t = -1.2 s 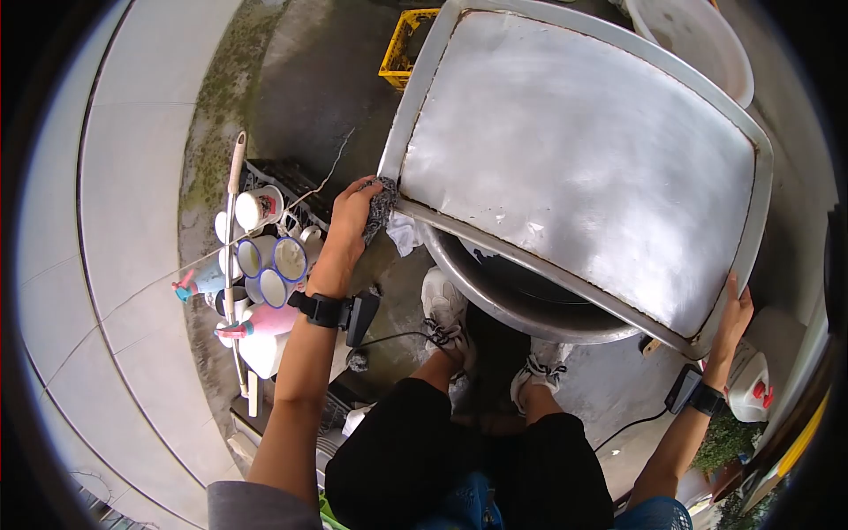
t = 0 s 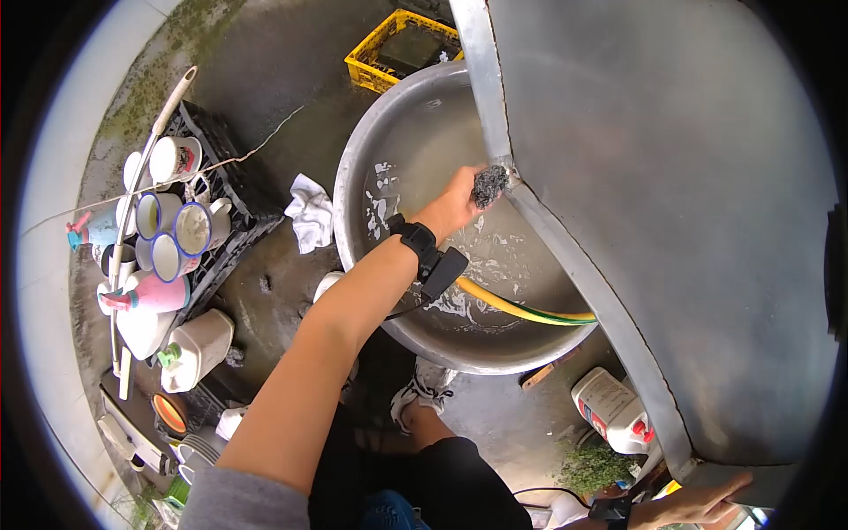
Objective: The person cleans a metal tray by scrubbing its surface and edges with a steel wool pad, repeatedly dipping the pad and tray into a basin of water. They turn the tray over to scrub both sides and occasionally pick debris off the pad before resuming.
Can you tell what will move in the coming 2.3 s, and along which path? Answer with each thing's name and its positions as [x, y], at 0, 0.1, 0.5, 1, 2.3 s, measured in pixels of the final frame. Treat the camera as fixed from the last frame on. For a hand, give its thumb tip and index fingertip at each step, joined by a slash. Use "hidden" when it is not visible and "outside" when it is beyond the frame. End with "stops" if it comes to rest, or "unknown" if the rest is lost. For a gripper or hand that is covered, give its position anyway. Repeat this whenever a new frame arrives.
large rectangular metal tray: [669, 225] [672, 223] [678, 217] [563, 175] [520, 175]
steel wool pad: [489, 185] [490, 174] [488, 125] [308, 166] [295, 163]
left hand: [481, 173]/[495, 165] [482, 161]/[495, 151] [483, 109]/[489, 92] [314, 147]/[317, 135] [302, 141]/[312, 130]
right hand: [753, 474]/[736, 475] [753, 483]/[747, 474] [757, 482]/[765, 476] [694, 334]/[688, 327] [599, 310]/[586, 315]

